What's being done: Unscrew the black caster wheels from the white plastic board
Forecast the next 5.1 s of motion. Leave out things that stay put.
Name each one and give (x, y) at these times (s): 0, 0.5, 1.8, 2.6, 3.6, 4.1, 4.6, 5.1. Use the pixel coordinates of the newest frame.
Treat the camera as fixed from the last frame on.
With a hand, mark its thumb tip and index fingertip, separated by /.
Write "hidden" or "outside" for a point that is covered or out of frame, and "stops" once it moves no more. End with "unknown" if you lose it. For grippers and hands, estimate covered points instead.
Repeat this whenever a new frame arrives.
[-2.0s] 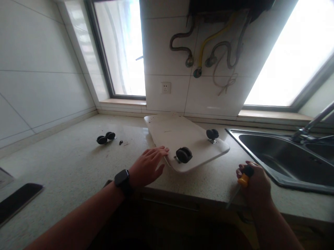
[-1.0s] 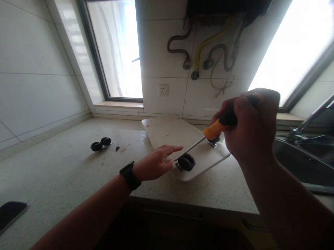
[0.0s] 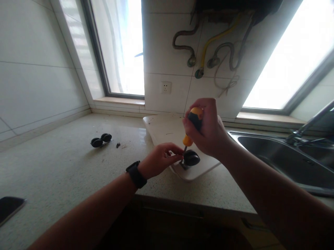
yellow and black screwdriver: (190, 133) (189, 130) (188, 123) (194, 124) (192, 124) (194, 125) stops
left hand: (183, 157)/(185, 154) (184, 155)/(186, 151) (190, 145)/(183, 148) (189, 147)/(190, 145) (193, 146)/(194, 146) (203, 148)/(185, 149) (190, 148)/(193, 147) (195, 147)/(186, 148)
right hand: (184, 122)/(191, 110) (179, 121)/(189, 110) (190, 118)/(183, 107) (187, 111)/(191, 109) (196, 125)/(181, 107) (185, 120)/(194, 110) (203, 120)/(186, 108) (188, 124)/(190, 109)

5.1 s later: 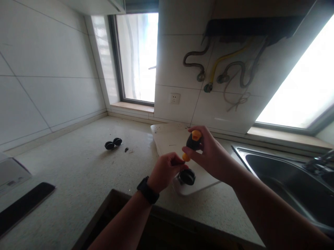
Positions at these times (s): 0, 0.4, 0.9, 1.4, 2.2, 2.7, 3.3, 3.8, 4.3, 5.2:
yellow and black screwdriver: (190, 149) (186, 149) (199, 146) (211, 156) (255, 191) (266, 203) (255, 212) (252, 216) (249, 221) (251, 211)
white plastic board: (193, 162) (193, 162) (193, 162) (193, 162) (193, 162) (193, 162) (193, 162) (202, 159) (194, 164) (187, 162)
black caster wheel: (187, 177) (187, 177) (187, 177) (187, 177) (187, 177) (187, 177) (188, 176) (187, 179) (172, 183) hidden
small dark screw: hidden hidden (169, 169) (166, 173) (125, 149) hidden hidden hidden hidden hidden
left hand: (190, 167)/(182, 166) (191, 168)/(179, 164) (181, 170)/(178, 163) (170, 176)/(169, 174) (126, 150)/(125, 151) (131, 147)/(129, 145) (193, 199)/(193, 177) (188, 189)/(187, 184) (176, 193)/(182, 180) (162, 184)/(167, 185)
right hand: (183, 148)/(188, 134) (185, 151)/(185, 130) (200, 147)/(209, 127) (219, 155)/(230, 141) (268, 194)/(272, 180) (279, 203)/(283, 193) (263, 199)/(260, 190) unknown

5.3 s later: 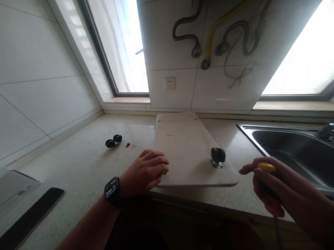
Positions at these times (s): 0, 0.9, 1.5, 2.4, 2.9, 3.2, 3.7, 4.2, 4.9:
yellow and black screwdriver: (258, 186) (179, 136) (171, 139) (172, 140) (169, 140) (166, 144) (167, 146) (168, 139) (172, 139)
black caster wheel: hidden (157, 169) (156, 164) (157, 165) (157, 165) (160, 179) (160, 179) (160, 170) (158, 165)
left hand: (163, 174)/(169, 173) (161, 170)/(169, 158) (158, 162)/(166, 153) (160, 162)/(165, 158) (162, 160)/(167, 155) (167, 158)/(171, 156) (166, 159)/(170, 157) (166, 171)/(168, 155) (156, 169)/(167, 154)

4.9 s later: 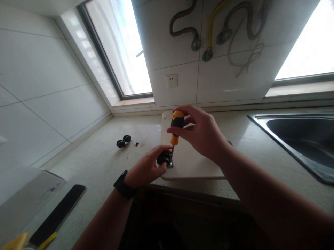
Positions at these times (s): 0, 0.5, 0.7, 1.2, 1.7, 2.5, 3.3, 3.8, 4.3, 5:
yellow and black screwdriver: (176, 133) (172, 133) (173, 133) (172, 134) (168, 133) (166, 133) (166, 135) (169, 133) stops
left hand: (164, 164)/(174, 148) (168, 154)/(174, 150) (170, 152)/(175, 150) (175, 149)/(177, 149) (174, 150)/(174, 150) (175, 150)/(169, 150) (176, 151)/(172, 151) (172, 160)/(174, 151) (174, 151)/(176, 151) (174, 151)/(172, 152)
right hand: (165, 133)/(172, 114) (163, 135)/(166, 114) (165, 134)/(168, 114) (168, 132)/(162, 115) (160, 129)/(161, 120) (163, 127)/(155, 117) (157, 130)/(162, 124) (168, 127)/(162, 115) (163, 132)/(160, 120) (160, 130)/(157, 117)

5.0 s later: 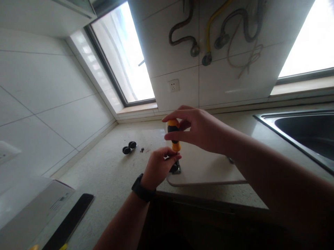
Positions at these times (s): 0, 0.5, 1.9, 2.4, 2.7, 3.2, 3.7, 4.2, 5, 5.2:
yellow and black screwdriver: (175, 139) (173, 140) (176, 139) (174, 137) (175, 136) (177, 134) (179, 134) stops
left hand: (180, 156)/(178, 158) (183, 156)/(185, 150) (184, 154)/(181, 153) (188, 153)/(176, 154) (186, 152)/(180, 150) (184, 151)/(184, 150) stops
right hand: (167, 136)/(162, 123) (176, 137)/(159, 125) (164, 135)/(163, 118) (168, 135)/(164, 117) (173, 133)/(166, 114) (178, 131)/(168, 111) (180, 132)/(171, 113) (180, 132)/(172, 112) (175, 132)/(179, 115) (176, 132)/(179, 115)

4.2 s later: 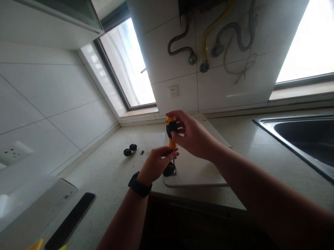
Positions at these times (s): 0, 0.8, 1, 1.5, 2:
right hand: (172, 135)/(166, 117) (168, 135)/(172, 120) (169, 135)/(172, 120) (170, 137)/(164, 122) (172, 135)/(170, 120)

